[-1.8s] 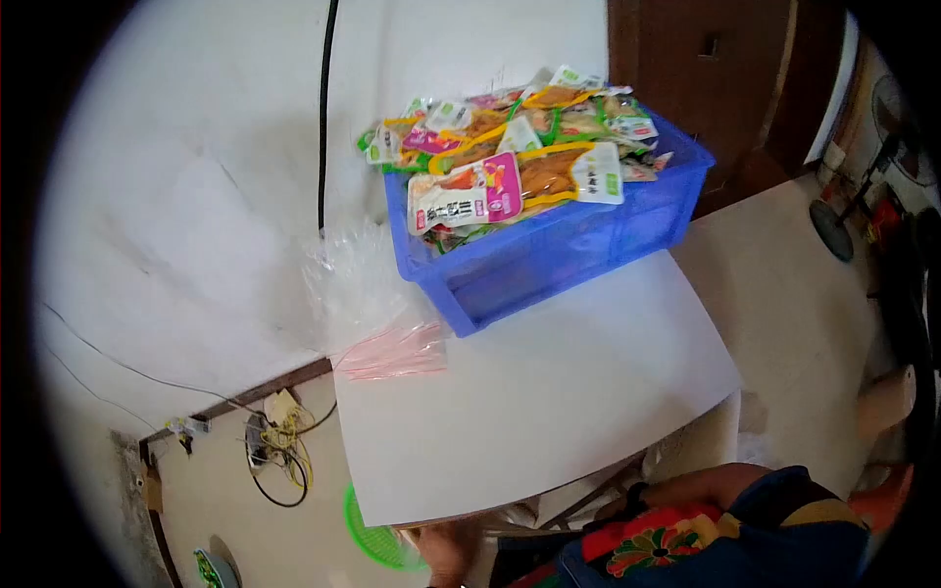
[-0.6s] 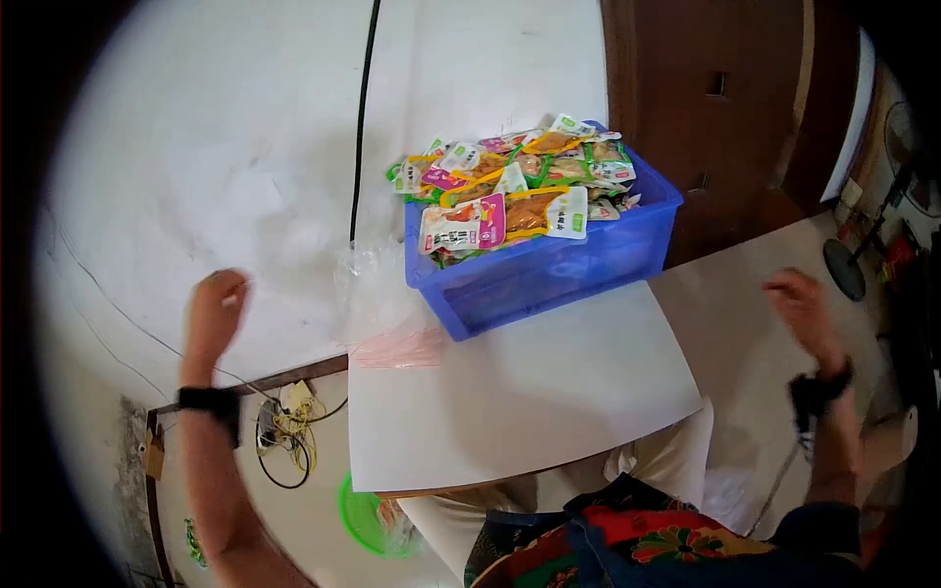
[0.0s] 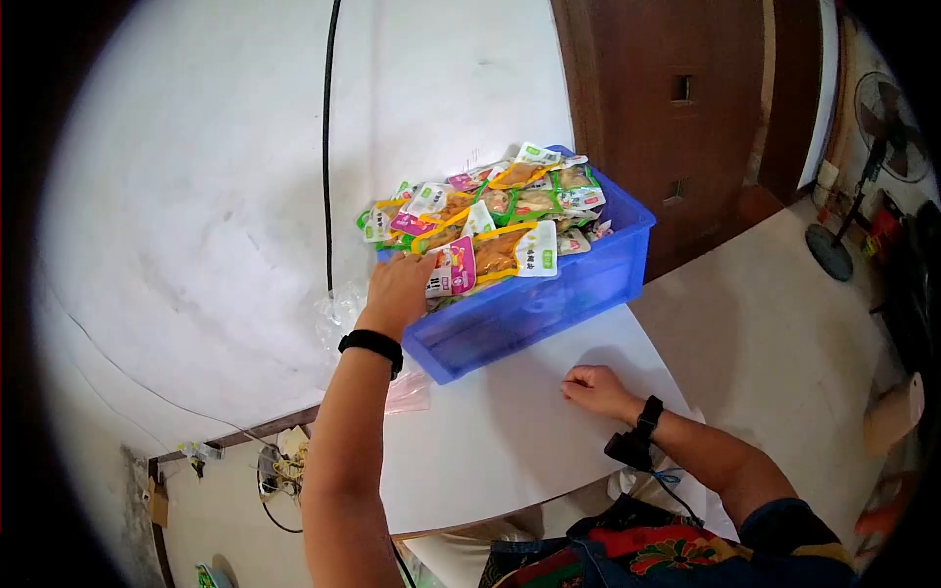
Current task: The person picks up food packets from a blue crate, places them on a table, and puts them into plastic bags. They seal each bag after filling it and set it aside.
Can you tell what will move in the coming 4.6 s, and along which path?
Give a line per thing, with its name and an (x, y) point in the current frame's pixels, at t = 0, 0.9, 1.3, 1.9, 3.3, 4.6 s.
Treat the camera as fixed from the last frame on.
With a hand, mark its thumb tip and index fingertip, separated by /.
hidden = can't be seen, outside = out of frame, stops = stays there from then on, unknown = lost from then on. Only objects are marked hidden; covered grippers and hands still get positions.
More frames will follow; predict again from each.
pink and white snack packet: (448, 269) (396, 210) (432, 190) (521, 192) stops
yellow snack packet: (515, 251) (515, 251) (515, 251) (532, 253) (525, 409) (525, 409)
yellow snack packet: (453, 231) (453, 231) (453, 231) (453, 231) (464, 242) (482, 436)
left hand: (419, 280)/(433, 256) (375, 239)/(373, 239) (397, 202)/(396, 205) (544, 284)/(529, 230) (455, 256)/(449, 244) (422, 226)/(433, 201)

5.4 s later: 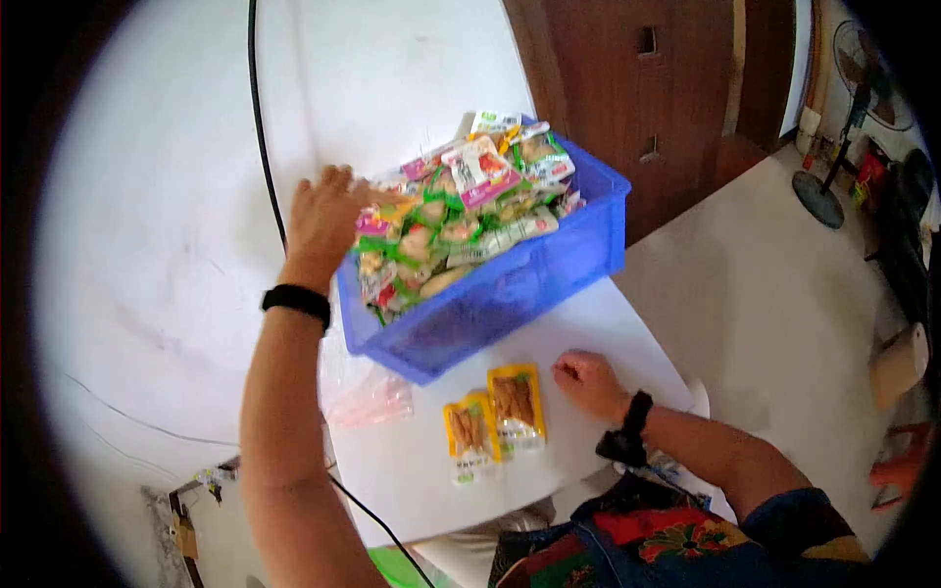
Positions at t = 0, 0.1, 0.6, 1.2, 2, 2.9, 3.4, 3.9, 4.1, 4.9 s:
yellow snack packet: (382, 200) (356, 227) (405, 442) (416, 442) (421, 452) stops
clear zip bag: hidden hidden hidden hidden hidden (348, 368) (322, 379) (427, 437) (490, 418) (579, 410)
left hand: (349, 203)/(358, 188) (318, 239)/(338, 205) (386, 446)/(390, 424) (429, 442)/(424, 432) (342, 387)/(338, 387) (377, 386)/(371, 379) (308, 391)/(308, 387) (514, 484)/(511, 478) (547, 470)/(551, 464) (491, 469)/(482, 431)
right hand: (555, 369)/(559, 370) (555, 369)/(561, 369) (536, 394)/(537, 371) (493, 469)/(477, 418) (503, 445)/(490, 423) (497, 467)/(495, 449) (491, 469)/(487, 453) (505, 484)/(504, 464) (565, 466)/(568, 450) (623, 431)/(623, 425)

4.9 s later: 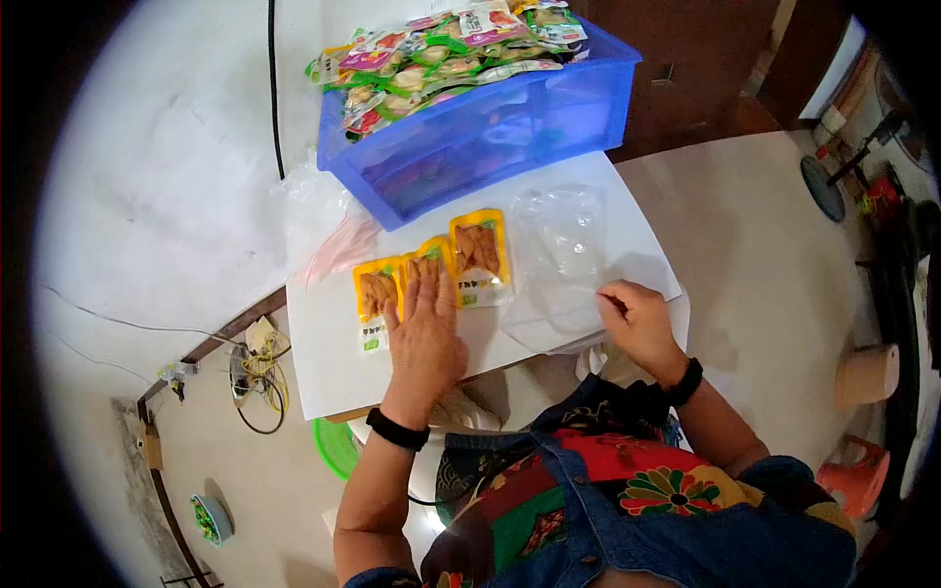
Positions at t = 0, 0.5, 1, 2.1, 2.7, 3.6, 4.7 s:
yellow snack packet: (481, 257) (481, 257) (481, 257) (481, 257) (481, 257) (420, 279) (587, 271)
yellow snack packet: (428, 273) (419, 277) (517, 365) (550, 268) (543, 227) (550, 232) (552, 227)
left hand: (452, 321)/(448, 270) (384, 309)/(390, 277) (482, 360)/(494, 348) (539, 345)/(540, 307) (539, 283)/(541, 270) (400, 284)/(403, 284) (558, 277)/(565, 254)
right hand: (604, 297)/(605, 291) (585, 292)/(594, 294) (575, 288)/(585, 292) (570, 325)/(577, 321) (578, 333)/(588, 329) (586, 328)/(591, 324) (583, 338)/(579, 325)

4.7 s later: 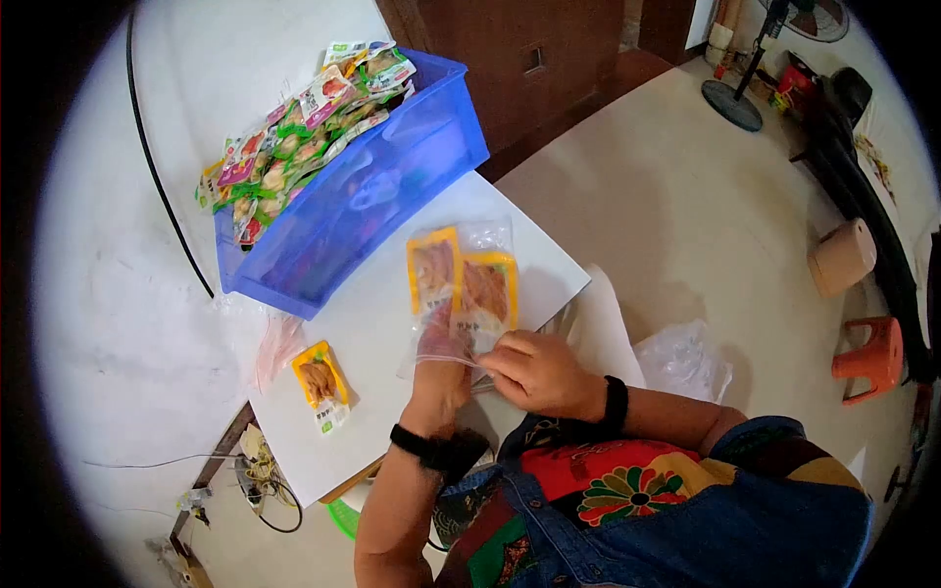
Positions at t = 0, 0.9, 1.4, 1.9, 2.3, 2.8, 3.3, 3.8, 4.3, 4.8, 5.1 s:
yellow snack packet: (488, 297) (465, 287) (477, 276) (483, 257) (476, 273) (469, 284) hidden hidden hidden hidden hidden
yellow snack packet: (435, 272) (421, 290) (428, 280) (421, 254) hidden hidden hidden hidden hidden hidden hidden
yellow snack packet: (322, 385) (324, 381) (395, 443) (455, 302) (434, 280) (426, 288) hidden hidden hidden hidden hidden
clear zip bag: (462, 295) (450, 315) (449, 306) (456, 295) (447, 307) (443, 313) (421, 299) (341, 400) (302, 370) (295, 414) (287, 421)
left hand: (461, 314)/(463, 289) (338, 393)/(314, 387) (384, 455)/(381, 429) (450, 317)/(452, 291) (437, 381)/(432, 356) (412, 388)/(415, 361) (352, 333)/(354, 330) (228, 379)/(237, 379) (228, 395)/(237, 392) (264, 379)/(249, 382) (261, 410)/(247, 426)
right hand: (495, 368)/(485, 358) (485, 369)/(485, 365) (483, 357)/(482, 351) (487, 366)/(477, 354) (495, 389)/(491, 376) (515, 368)/(513, 360) (483, 241)/(497, 235) (392, 271)/(396, 266) (308, 277)/(311, 289) (253, 349)/(265, 358) (257, 348)/(269, 358)

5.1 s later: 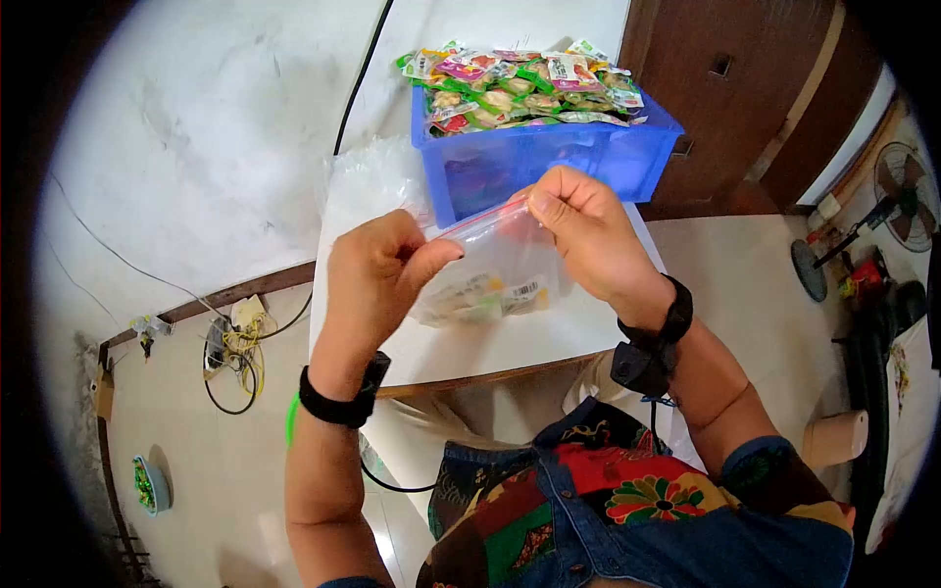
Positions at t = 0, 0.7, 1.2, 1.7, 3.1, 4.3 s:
clear zip bag: (485, 270) (437, 329) (418, 322) (219, 376) hidden hidden
left hand: (458, 246)/(414, 253) (423, 271)/(405, 274) (355, 292)/(343, 300) (175, 352)/(174, 366) (403, 145)/(397, 148) (475, 73)/(463, 68)
right hand: (528, 192)/(524, 208) (448, 267)/(447, 242) (492, 254)/(499, 247) (507, 273)/(518, 270) (536, 353)/(532, 323) (617, 307)/(620, 294)

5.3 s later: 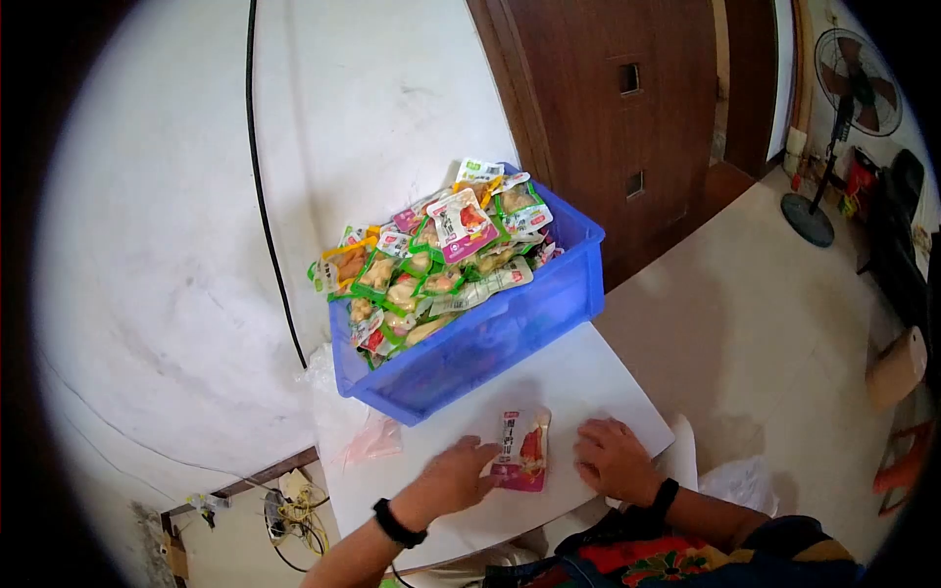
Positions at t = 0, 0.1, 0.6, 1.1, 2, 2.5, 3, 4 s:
pink and white snack packet: (462, 225) (462, 225) (462, 224) (375, 209) (461, 465) stops
left hand: (492, 462)/(498, 433) (472, 409)/(474, 384) (465, 234)/(439, 229) (380, 230)/(385, 231) (439, 479)/(424, 462) (452, 316)/(447, 305) (546, 246)/(530, 247) (550, 238)/(544, 240)

